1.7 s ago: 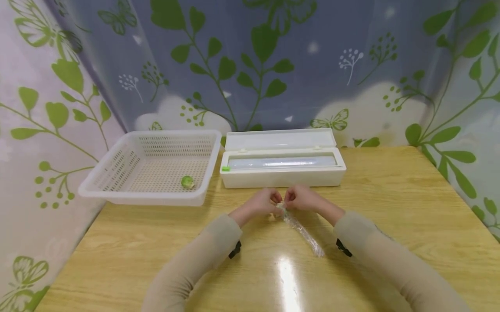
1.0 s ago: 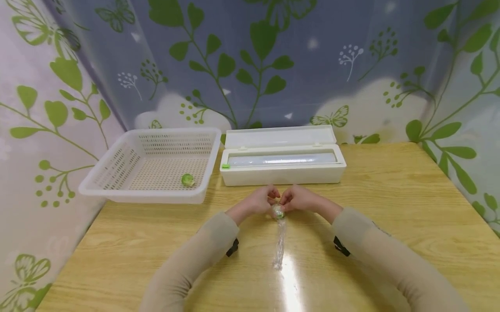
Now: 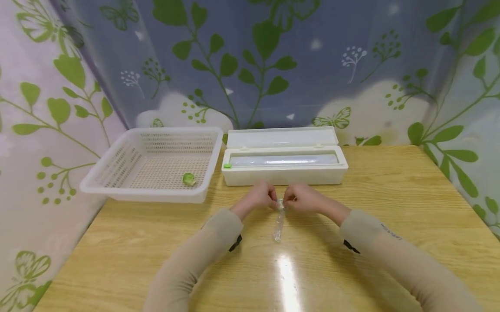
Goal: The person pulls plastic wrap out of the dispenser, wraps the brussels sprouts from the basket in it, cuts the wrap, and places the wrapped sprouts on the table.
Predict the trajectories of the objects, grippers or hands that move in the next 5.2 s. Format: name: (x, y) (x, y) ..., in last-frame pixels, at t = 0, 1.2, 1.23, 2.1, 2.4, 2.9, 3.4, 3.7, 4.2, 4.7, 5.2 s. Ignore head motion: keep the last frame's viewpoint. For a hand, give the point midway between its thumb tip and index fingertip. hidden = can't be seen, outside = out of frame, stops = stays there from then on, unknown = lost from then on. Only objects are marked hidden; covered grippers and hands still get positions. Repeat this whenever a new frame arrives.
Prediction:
plastic-wrapped brussels sprout: (280, 205) (280, 207) (281, 208) (282, 210) (280, 214) (284, 217) (286, 219) (288, 219) (290, 219) (286, 219) (282, 191)
left hand: (276, 201) (277, 208) (277, 209) (281, 205) (280, 215) (282, 215) (286, 223) (286, 223) (284, 218) (285, 219) (283, 189)
right hand: (282, 201) (279, 203) (279, 204) (284, 205) (282, 210) (285, 214) (285, 219) (288, 217) (290, 217) (287, 212) (284, 186)

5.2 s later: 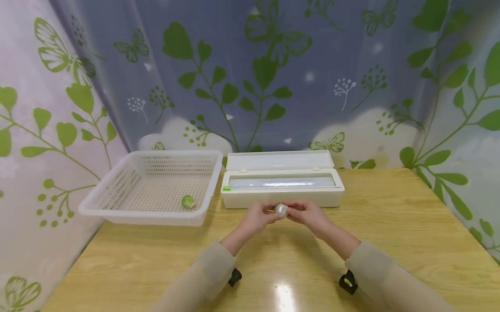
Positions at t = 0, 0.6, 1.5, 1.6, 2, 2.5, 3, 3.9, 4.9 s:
plastic-wrapped brussels sprout: (280, 211) (281, 208) (305, 221) (320, 218) (357, 217) (357, 213) (358, 213) hidden hidden
left hand: (282, 208) (282, 205) (279, 216) (270, 217) (252, 215) (253, 216) (255, 216) (253, 189) (251, 190)
right hand: (283, 206) (284, 204) (302, 218) (315, 216) (350, 214) (351, 210) (348, 209) (321, 189) (310, 190)

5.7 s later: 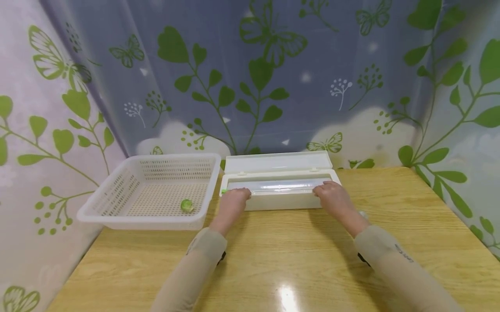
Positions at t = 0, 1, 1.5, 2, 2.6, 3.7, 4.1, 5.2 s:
clear plastic wrap sheet: hidden (281, 184) (281, 181) (281, 181) (281, 181) (280, 175) (281, 168) (281, 152)
left hand: (249, 195) (247, 188) (243, 185) (243, 184) (240, 184) (236, 167) (234, 159) (230, 131)
right hand: (313, 190) (316, 185) (313, 180) (317, 182) (318, 181) (325, 165) (330, 157) (334, 126)

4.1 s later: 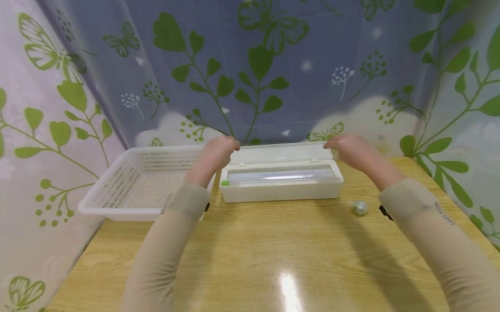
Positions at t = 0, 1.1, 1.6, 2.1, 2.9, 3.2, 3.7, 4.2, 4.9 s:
clear plastic wrap sheet: (281, 160) (281, 144) (281, 143) (283, 143) (292, 198) (288, 217) (282, 223) (286, 226) (286, 227)
left hand: (233, 151) (228, 123) (226, 118) (224, 122) (240, 232) (240, 256) (233, 259) (236, 265) (237, 267)
right hand: (330, 149) (336, 117) (338, 110) (346, 114) (359, 195) (342, 232) (337, 260) (343, 266) (341, 270)

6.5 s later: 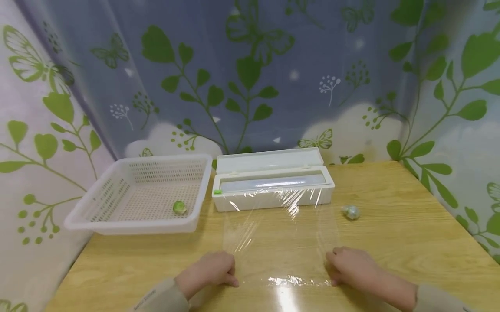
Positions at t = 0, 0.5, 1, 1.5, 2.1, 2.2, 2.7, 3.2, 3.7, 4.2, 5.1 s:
bare green brussels sprout: (180, 207) (180, 207) (180, 207) (180, 207) (180, 207) (180, 207) (180, 207) (179, 206) (177, 209) (174, 191) (270, 224)
left hand: (234, 276) (234, 274) (232, 274) (229, 277) (199, 199) (194, 188) (187, 193) (186, 204) (181, 207) (181, 192) (269, 223)

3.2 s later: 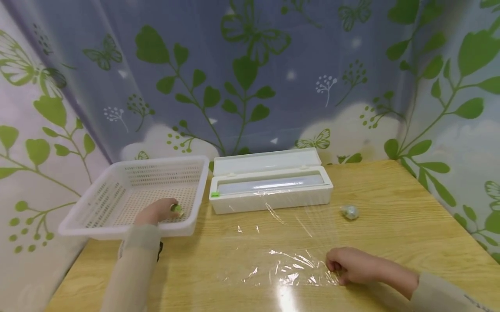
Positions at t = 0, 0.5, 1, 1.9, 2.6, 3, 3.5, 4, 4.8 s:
bare green brussels sprout: (177, 211) (175, 214) (172, 196) (270, 228) (282, 242) (281, 242) (277, 244) (275, 243) (269, 257)
left hand: (184, 207) (179, 210) (179, 196) (269, 226) (280, 238) (279, 239) (274, 240) (275, 239) (263, 256)

